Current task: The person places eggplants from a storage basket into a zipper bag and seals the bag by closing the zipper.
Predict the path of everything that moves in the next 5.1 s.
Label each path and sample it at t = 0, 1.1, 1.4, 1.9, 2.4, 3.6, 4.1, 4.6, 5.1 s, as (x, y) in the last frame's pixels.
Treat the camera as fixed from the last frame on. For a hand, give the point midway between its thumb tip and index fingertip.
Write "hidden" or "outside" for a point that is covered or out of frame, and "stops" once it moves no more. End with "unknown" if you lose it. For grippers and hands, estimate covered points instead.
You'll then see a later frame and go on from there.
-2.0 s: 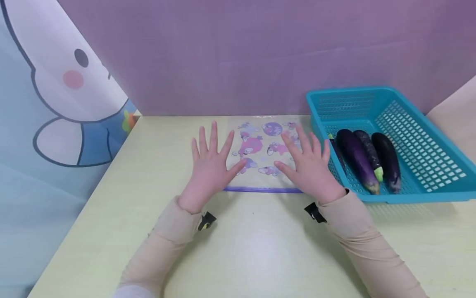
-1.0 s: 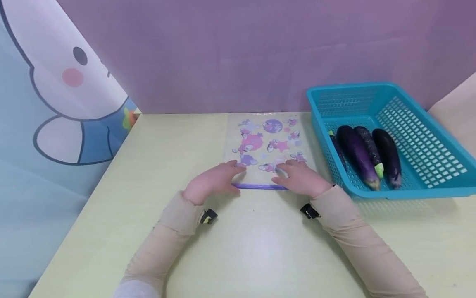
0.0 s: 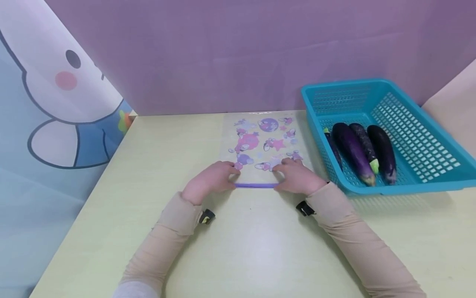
left hand: (236, 180) (235, 179) (236, 180) (236, 179) (237, 175) (241, 160) (243, 153) stops
right hand: (273, 180) (275, 177) (274, 174) (273, 167) (273, 158) (276, 152) stops

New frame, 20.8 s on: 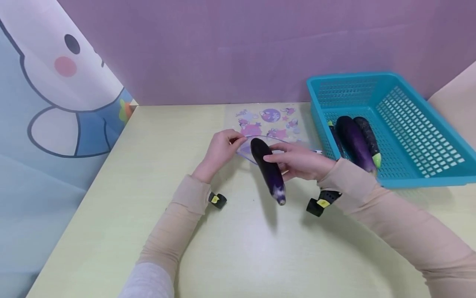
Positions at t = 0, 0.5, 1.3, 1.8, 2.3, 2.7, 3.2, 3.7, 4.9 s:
dark purple eggplant with pale stem: (269, 170) (261, 167) (266, 149) (260, 141) (257, 134) (253, 129) (249, 128) (243, 127) (234, 126)
right hand: (264, 154) (259, 157) (269, 143) (261, 137) (254, 130) (250, 126) unknown

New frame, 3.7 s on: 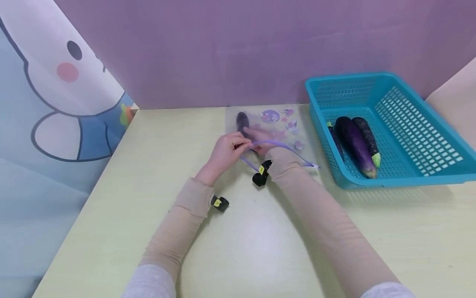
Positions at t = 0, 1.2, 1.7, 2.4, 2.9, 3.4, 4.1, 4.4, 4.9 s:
right hand: (240, 135) (237, 143) (261, 160) (245, 151) (250, 155) (253, 160) (255, 168) (257, 169) (259, 168)

